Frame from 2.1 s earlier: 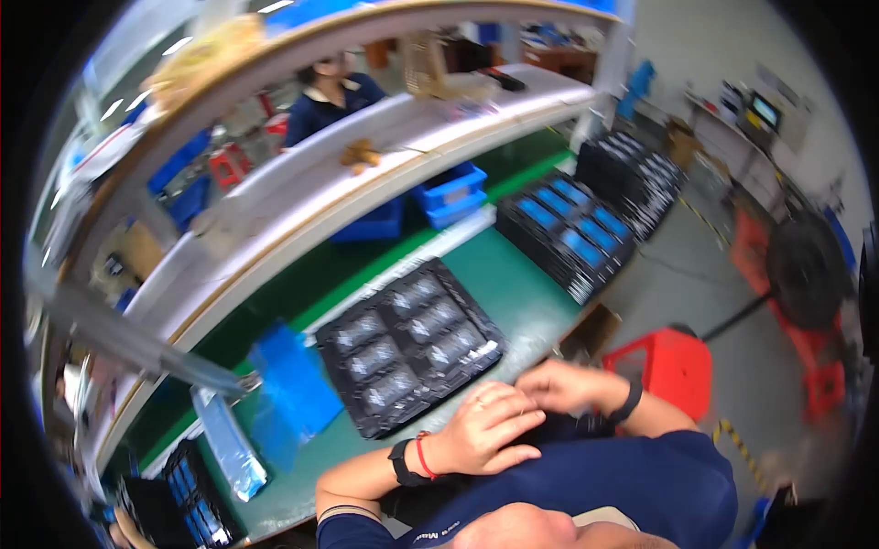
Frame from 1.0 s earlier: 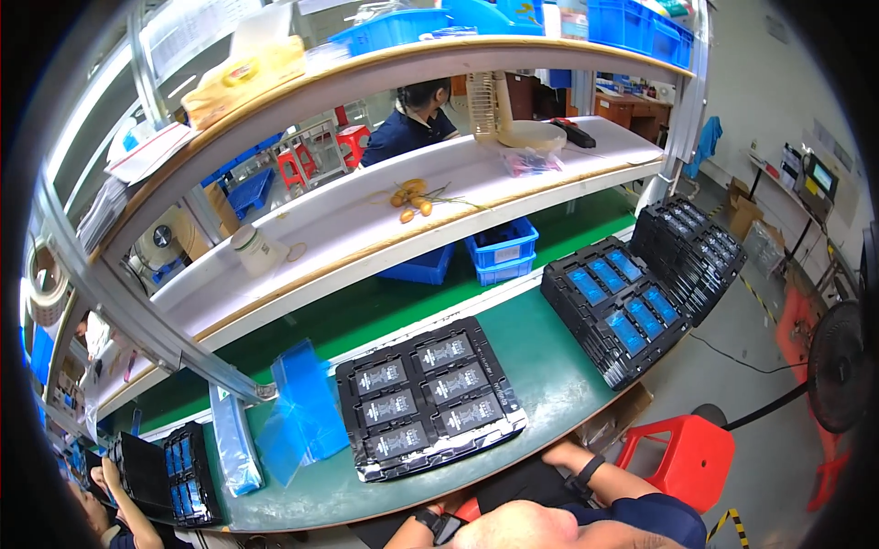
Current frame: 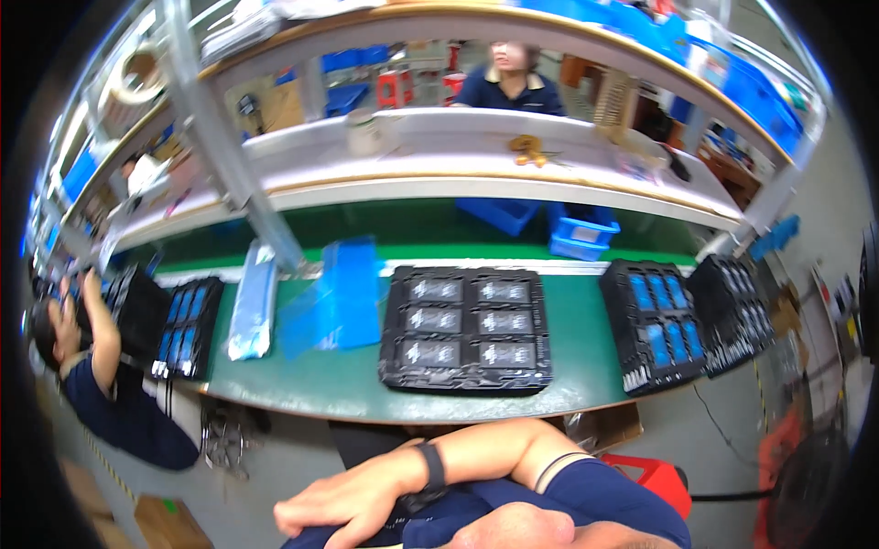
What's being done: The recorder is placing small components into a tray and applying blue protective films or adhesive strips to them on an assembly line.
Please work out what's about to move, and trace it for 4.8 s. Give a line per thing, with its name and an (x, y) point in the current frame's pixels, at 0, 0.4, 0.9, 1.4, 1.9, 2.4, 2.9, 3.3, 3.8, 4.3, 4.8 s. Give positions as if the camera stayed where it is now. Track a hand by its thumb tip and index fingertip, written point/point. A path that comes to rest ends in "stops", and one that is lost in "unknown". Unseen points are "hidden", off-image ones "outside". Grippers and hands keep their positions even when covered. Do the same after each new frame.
clear backing sheet with blue films: (352, 292) (352, 292) (352, 292) (352, 292) (352, 292) (347, 293) (347, 289) (380, 263) (448, 225) (448, 224) (455, 272)
right hand: outside/(304, 542) outside/(330, 530) (373, 548)/(357, 517) (407, 527)/(395, 506) (506, 302)/(518, 302) (527, 277)/(539, 276) (537, 280)/(550, 280) (488, 319)/(491, 301) (479, 274)/(488, 260) (483, 276)/(484, 247) (490, 270)/(492, 257)

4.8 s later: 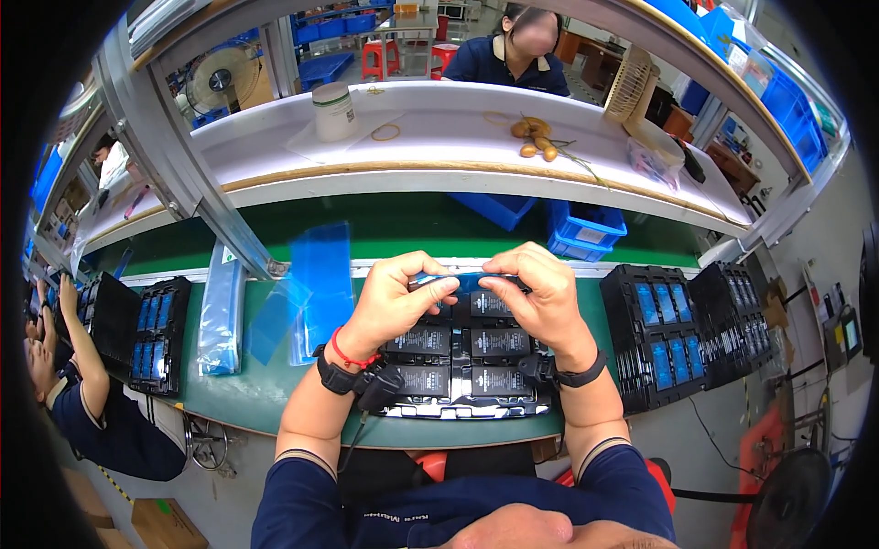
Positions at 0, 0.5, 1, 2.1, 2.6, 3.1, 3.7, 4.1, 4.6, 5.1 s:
clear backing sheet with blue films: (446, 281) (395, 234) (402, 232) (419, 244) (470, 294) (414, 252) (408, 236) (411, 241) (415, 242) (461, 310)
small blue protective film: (474, 283) (514, 293) (505, 302) (500, 302) stops
small blue protective film: hidden hidden hidden hidden hidden (544, 290) (505, 338) (506, 339) (502, 339) (494, 339)
left hand: (454, 288)/(453, 278) (394, 240)/(400, 228) (395, 242)/(402, 222) (411, 254)/(419, 235) (465, 315)/(471, 248) (425, 261)/(423, 262) (390, 248)/(402, 224) (392, 250)/(403, 225) (397, 254)/(405, 212) (452, 314)/(458, 310)
right hand: (489, 285)/(493, 271) (532, 285)/(537, 288) (517, 292)/(527, 298) (515, 295)/(534, 278) (497, 317)/(506, 291) (562, 309)/(566, 310) (521, 329)/(531, 333) (521, 329)/(532, 334) (520, 335)/(534, 330) (489, 328)/(498, 303)

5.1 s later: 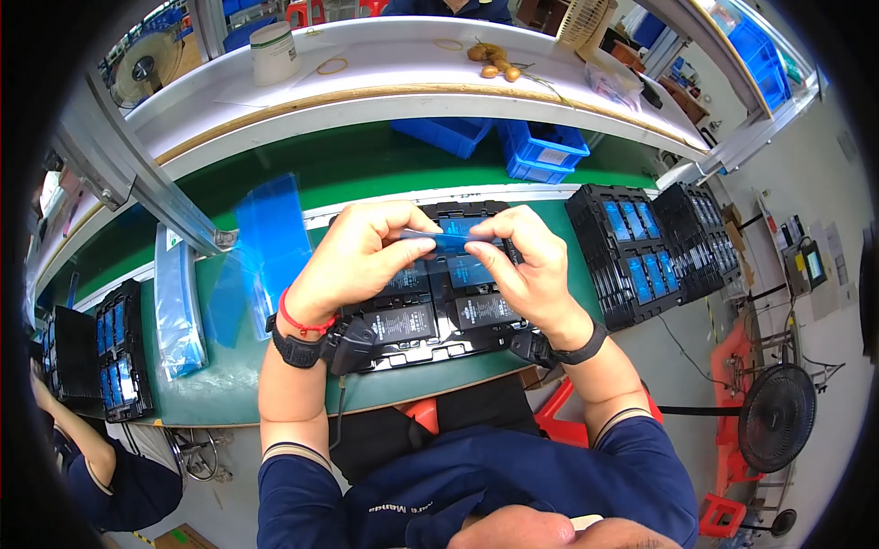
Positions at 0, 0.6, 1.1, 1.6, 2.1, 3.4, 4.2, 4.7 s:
clear backing sheet with blue films: (439, 239) (372, 176) (375, 153) (378, 172) (406, 151) (345, 197) (221, 176) (226, 170)
small blue protective film: (460, 239) (487, 303) (485, 309) stops
small blue protective film: hidden hidden hidden hidden hidden (390, 154) (386, 235) (387, 238)
left hand: (431, 244)/(437, 240) (358, 185)/(369, 164) (357, 180)/(367, 155) (360, 185)/(370, 159) (380, 203)/(382, 146) (330, 199)/(323, 192) (103, 218)/(194, 154) (208, 182)/(210, 153)
right hand: (471, 255)/(479, 226) (508, 291)/(518, 295) (502, 298)/(518, 301) (504, 304)/(515, 307) (488, 270)/(506, 231) (445, 166)/(450, 161) (409, 224)/(420, 227) (409, 226)/(420, 227)

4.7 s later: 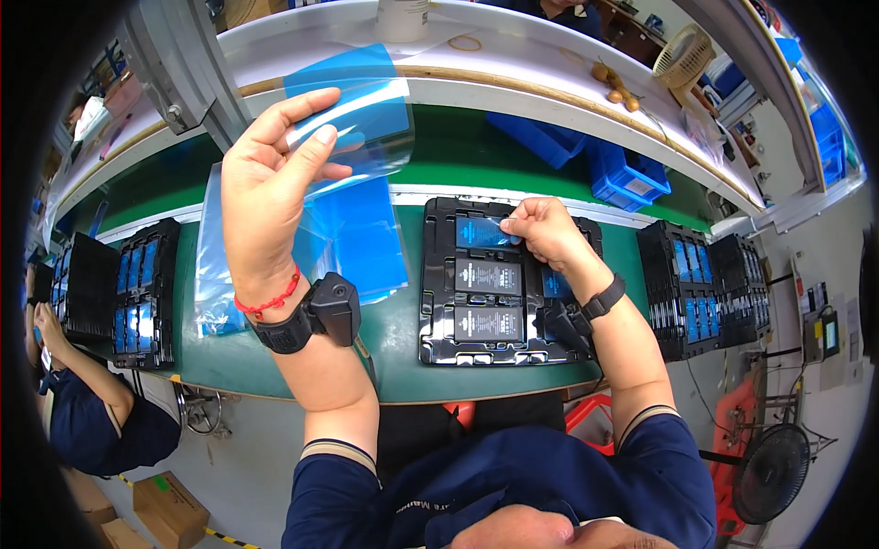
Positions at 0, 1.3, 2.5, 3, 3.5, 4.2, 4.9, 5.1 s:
clear backing sheet with blue films: (353, 117) (477, 198) (390, 119) (415, 129) (515, 193) (451, 247) (491, 247) (453, 240)
small blue protective film: hidden (540, 196) (486, 274) stops
small blue protective film: hidden hidden hidden hidden (534, 193) (612, 191) (541, 225) (549, 241)
left hand: (330, 124)/(333, 93) (467, 188)/(449, 186) (333, 87)/(362, 85) (385, 133)/(387, 98) (499, 201)/(516, 136) (475, 194)/(499, 200) (518, 218)/(496, 248) (480, 178)/(484, 154)
right hand: (501, 224)/(513, 228) (556, 209)/(568, 205) (498, 263)/(521, 268) (495, 271)/(511, 268) (533, 238)/(549, 222) (618, 201)/(621, 197) (565, 226)/(567, 215) (576, 244)/(581, 244)

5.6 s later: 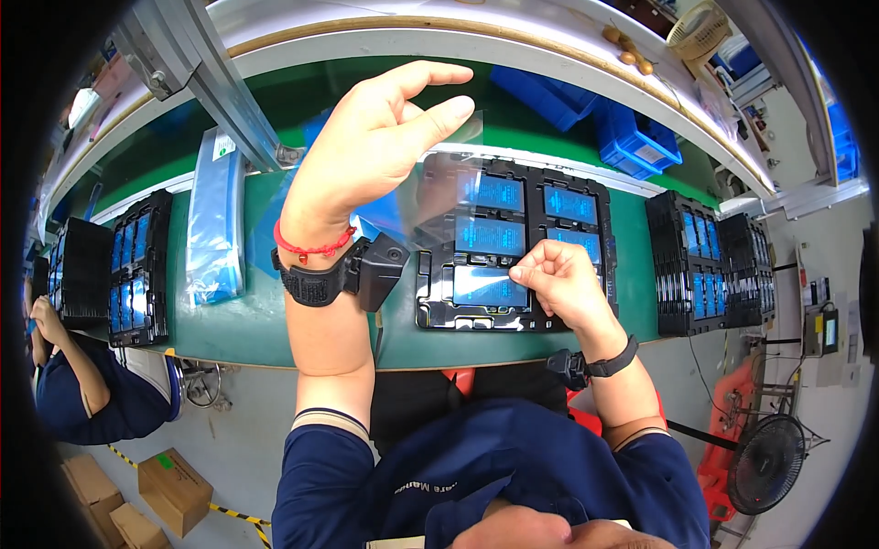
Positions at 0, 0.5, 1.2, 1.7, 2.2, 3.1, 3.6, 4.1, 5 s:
black plastic battery tray: (534, 243) (534, 243) (534, 243) (534, 243) (528, 242) (705, 276) (692, 258) (705, 265) (705, 265)
clear backing sheet with blue films: (442, 178) (447, 181) (450, 180) (441, 179) (422, 197) (413, 165) (421, 165) (518, 271) (572, 358)
small blue protective film: (570, 205) (570, 205) (570, 205) (570, 205) (565, 201) (726, 297) (709, 287) (715, 240) (715, 240)
small blue protective film: (577, 244) (577, 244) (577, 244) (577, 244) (571, 241) (716, 304) (696, 286) (705, 237) (705, 237)
small blue protective film: (567, 289) (567, 289) (567, 289) (567, 289) (569, 283) (695, 307) (677, 282) (693, 233) (693, 233)
small blue protective film: (492, 192) (492, 192) (492, 192) (492, 192) (486, 190) (717, 248) (710, 238) (723, 294) (723, 294)
small blue protective film: (490, 236) (490, 236) (490, 236) (490, 236) (483, 233) (700, 246) (693, 231) (712, 294) (712, 294)
small blue protective film: (489, 285) (490, 285) (488, 285) (489, 286) (478, 279) (679, 245) (673, 224) (700, 294) (700, 294)
left hand: (460, 110)/(464, 84) (468, 114)/(469, 82) (470, 116)/(468, 85) (461, 114)/(462, 85) (452, 122)/(459, 96) (434, 106)/(442, 88) (439, 117)/(448, 103) (589, 319)/(612, 310) (411, 259)/(402, 246)
right hand: (512, 270)/(522, 276) (512, 267)/(522, 272) (512, 272)/(517, 274) (570, 255)/(600, 235) (602, 252)/(608, 246) (721, 331)/(719, 326) (694, 307)/(702, 321) (557, 381)/(595, 294) (588, 343)/(579, 352)

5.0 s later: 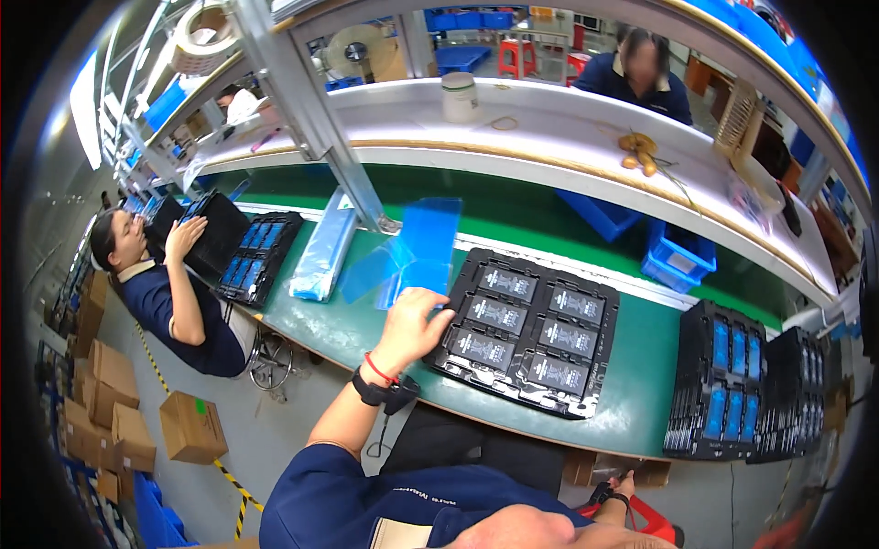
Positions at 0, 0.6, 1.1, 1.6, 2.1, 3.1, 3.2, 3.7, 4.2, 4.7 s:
clear backing sheet with blue films: (427, 251) (427, 250) (458, 251) (548, 247) (517, 220) (472, 203) (472, 207) (482, 218) (494, 255) (470, 213)
small blue protective film: hidden hidden hidden hidden (588, 275) (588, 304) (588, 305) (582, 300) (572, 294) (558, 285)
small blue protective film: hidden hidden hidden hidden hidden hidden hidden hidden (555, 286) (619, 300)
left hand: (448, 314)/(443, 303) (405, 284)/(401, 272) (459, 245)/(447, 194) (544, 287)/(561, 246) (540, 281)/(531, 270) (480, 209)/(489, 190) (480, 211)/(489, 194) (496, 225)/(506, 207) (531, 276)/(548, 249) (521, 254)/(518, 245)
right hand: (632, 469)/(621, 476) (614, 476)/(611, 478) (567, 439)/(566, 411) (586, 290)/(590, 275) (614, 289)/(620, 285) (607, 304)/(615, 310) (606, 306)/(614, 311) (596, 303)/(621, 289) (569, 303)/(573, 288) (631, 311)/(635, 314)

